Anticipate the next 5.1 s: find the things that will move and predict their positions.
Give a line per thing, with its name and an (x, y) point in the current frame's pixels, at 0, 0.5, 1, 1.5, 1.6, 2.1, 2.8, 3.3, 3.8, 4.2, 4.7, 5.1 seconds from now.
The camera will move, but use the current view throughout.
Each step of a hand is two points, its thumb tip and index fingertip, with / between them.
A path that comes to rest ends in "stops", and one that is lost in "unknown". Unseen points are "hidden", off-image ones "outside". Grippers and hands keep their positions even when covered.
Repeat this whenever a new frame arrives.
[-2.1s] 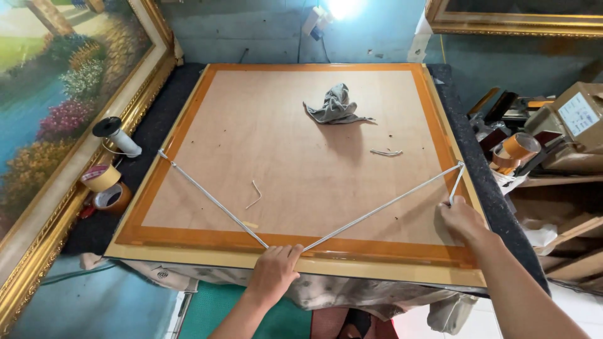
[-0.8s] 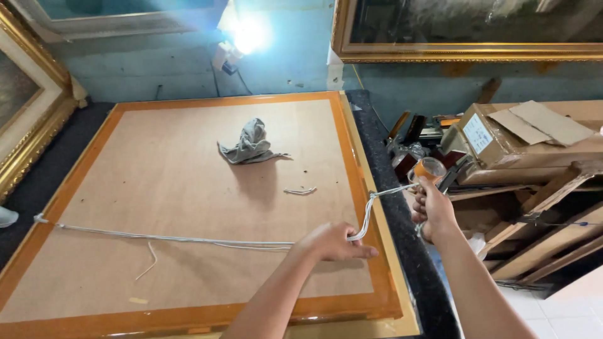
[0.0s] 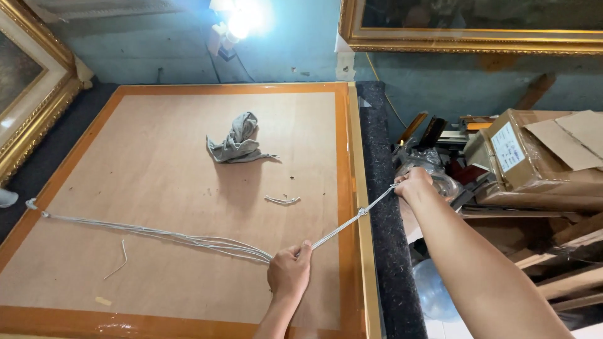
white hanging cord: (221, 244) (220, 245) (221, 229) (215, 237) (212, 236) (216, 227) (216, 226) (218, 234) (221, 237) (222, 242) (230, 236) (226, 231)
left hand: (306, 242)/(299, 269) (311, 218)/(319, 235) (341, 242)/(351, 245) (328, 217)/(334, 229) (329, 222)/(331, 232) (336, 223)/(335, 229) (290, 219)/(289, 220) (363, 235)/(350, 219) (366, 225)/(358, 247) (354, 235)/(345, 255) (311, 226)/(318, 215) (271, 212)/(277, 213)
right hand: (410, 179)/(414, 168) (408, 220)/(397, 238) (353, 227)/(348, 241) (335, 242)/(334, 228) (334, 238)/(341, 218) (343, 226)/(346, 231) (419, 222)/(425, 222) (367, 205)/(372, 216) (392, 169)/(388, 177) (391, 173)/(386, 182) (317, 182)/(325, 187) (302, 231)/(300, 230)

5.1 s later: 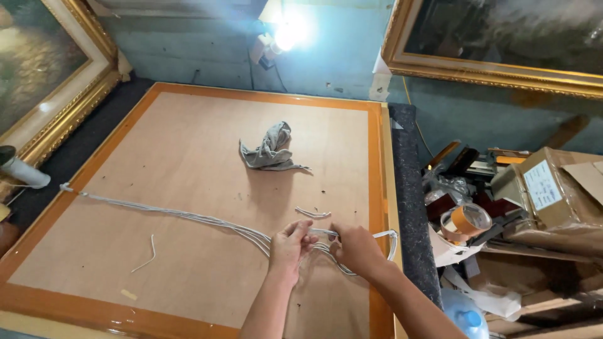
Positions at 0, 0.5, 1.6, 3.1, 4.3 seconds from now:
brown packing tape roll: (5, 235) (5, 235) (5, 235) outside (73, 223)
yellow masking tape roll: hidden outside outside (14, 226) (8, 221)
red utility knife: hidden outside outside hidden (102, 234)
left hand: (306, 219)/(311, 221) (216, 257)/(231, 255) outside outside (43, 245)/(44, 237)
right hand: (335, 242)/(332, 241) (306, 264)/(292, 233) (170, 258)/(177, 239) outside (101, 235)/(117, 221)

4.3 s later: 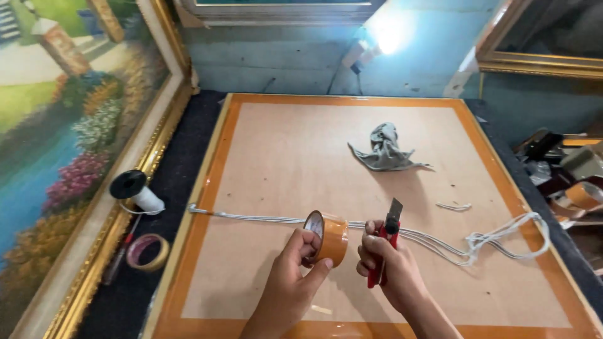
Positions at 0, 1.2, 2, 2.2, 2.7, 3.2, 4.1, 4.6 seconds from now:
white hanging cord: (403, 233) (403, 233) (403, 233) (403, 233) (403, 233) (403, 233) (387, 234) (396, 233)
brown packing tape roll: (325, 238) (403, 271) (519, 260) (549, 264) (507, 261) (509, 303) (515, 315) (515, 315)
red utility knife: (384, 243) (454, 226) (555, 246) (578, 248) (565, 257) (524, 284) (544, 290) (544, 290)
short piece of brown tape: hidden hidden hidden hidden (527, 221) (542, 245) outside (581, 224)
left hand: (328, 262)/(320, 255) (421, 265)/(415, 245) (552, 257)/(535, 218) (586, 261)/(569, 220) (538, 262)/(530, 218) (558, 276)/(542, 230) (527, 225)/(513, 215) (517, 223)/(509, 230)
right hand: (364, 246)/(366, 231) (429, 227)/(430, 241) (551, 253)/(539, 240) (578, 253)/(561, 241) (567, 265)/(560, 259) (533, 278)/(520, 265) outside/(602, 238) (584, 221)/(576, 220)

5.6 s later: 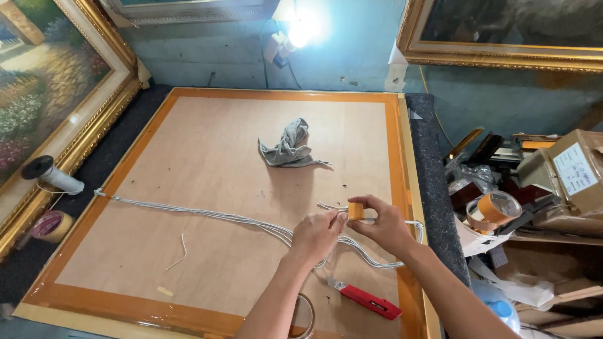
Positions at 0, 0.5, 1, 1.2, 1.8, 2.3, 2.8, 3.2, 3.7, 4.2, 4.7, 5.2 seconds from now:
white hanging cord: (273, 229) (276, 230) (274, 231) (274, 231) (267, 228) (265, 228) (263, 228) (262, 226) (261, 230) (261, 229) (259, 229) (256, 230)
short piece of brown tape: (356, 211) (359, 212) (368, 208) (370, 206) (362, 211) (356, 219) (346, 215) (347, 224) (348, 225) (347, 220) hidden hidden
left hand: (342, 216)/(340, 233) (344, 213)/(343, 234) (349, 236)/(351, 229) (363, 253)/(362, 245) (343, 238)/(340, 233) (343, 229)/(341, 231) (339, 219)/(337, 229) (336, 218)/(334, 227) (334, 216)/(330, 234) (337, 218)/(335, 230) (337, 218)/(334, 233) (336, 223)/(334, 237)
right hand: (346, 226)/(352, 198) (354, 225)/(354, 190) (364, 216)/(367, 185) (368, 214)/(369, 185) (361, 219)/(364, 193) (355, 226)/(356, 205) (350, 236)/(348, 221) (344, 231)/(344, 217) (351, 232)/(352, 231) (347, 211)/(349, 217) (348, 230)/(343, 221) (344, 229)/(341, 229)

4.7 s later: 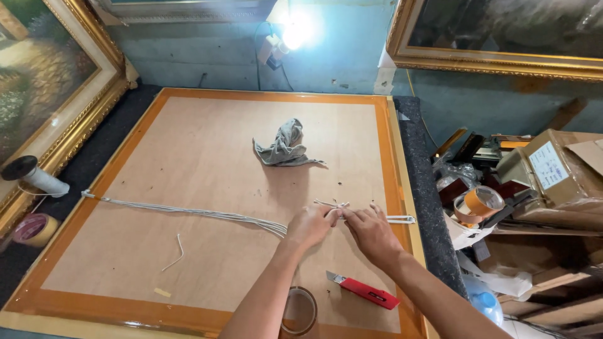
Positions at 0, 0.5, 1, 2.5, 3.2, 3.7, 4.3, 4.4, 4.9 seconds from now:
white hanging cord: (262, 224) (261, 223) (260, 229) (245, 224) (245, 211) (220, 215) stops
brown packing tape roll: (297, 311) (297, 311) (297, 311) (297, 311) (297, 311) (298, 311) (280, 273) (276, 274) (239, 281)
red utility knife: (365, 291) (365, 291) (365, 291) (365, 291) (358, 281) (337, 269) (326, 278) (318, 280) (283, 268)
short piece of brown tape: hidden hidden hidden (356, 227) (347, 218) (345, 238) stops
left hand: (338, 212)/(335, 227) (337, 216)/(335, 230) (340, 216)/(341, 235) (320, 235)/(322, 238) (270, 211)/(259, 218) (276, 318)/(282, 288) (279, 298)/(280, 266) (277, 298)/(276, 268) (249, 310)/(245, 279)
right hand: (347, 224)/(342, 216) (344, 223)/(341, 223) (342, 229)/(349, 233) (355, 239)/(353, 215) (352, 290)/(361, 285) (320, 272)/(325, 282) (297, 290)/(302, 248) (291, 292)/(294, 251) (262, 294)/(271, 267)

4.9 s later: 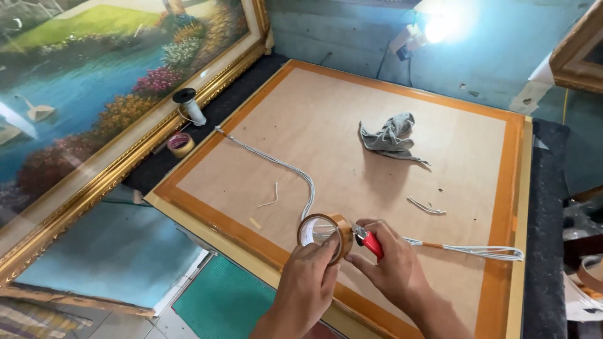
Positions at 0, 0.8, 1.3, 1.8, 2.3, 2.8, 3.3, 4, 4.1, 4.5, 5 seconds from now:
brown packing tape roll: (325, 238) (330, 192) (306, 177) (286, 175) (303, 181) (306, 174) (295, 190) (274, 198) (274, 197) (258, 181) (248, 180)
red utility knife: (371, 242) (375, 194) (336, 167) (307, 165) (331, 171) (332, 167) (325, 161) (311, 154) (309, 152) (288, 157) (271, 154)
left hand: (337, 262)/(339, 235) (327, 212)/(340, 185) (290, 189)/(307, 170) (266, 183)/(283, 169) (285, 190)/(300, 170) (293, 181)/(306, 163) (293, 178)/(282, 174) (272, 169)/(293, 154) (269, 167)/(291, 149) (251, 155)/(266, 133) (240, 158)/(257, 135)
right hand: (347, 256)/(362, 236) (354, 199)/(364, 174) (322, 178)/(333, 161) (292, 170)/(302, 161) (315, 181)/(321, 179) (323, 169)/(327, 179) (320, 164)/(326, 176) (308, 158)/(319, 170) (304, 156)/(315, 161) (283, 160)/(289, 161) (267, 158)/(277, 158)

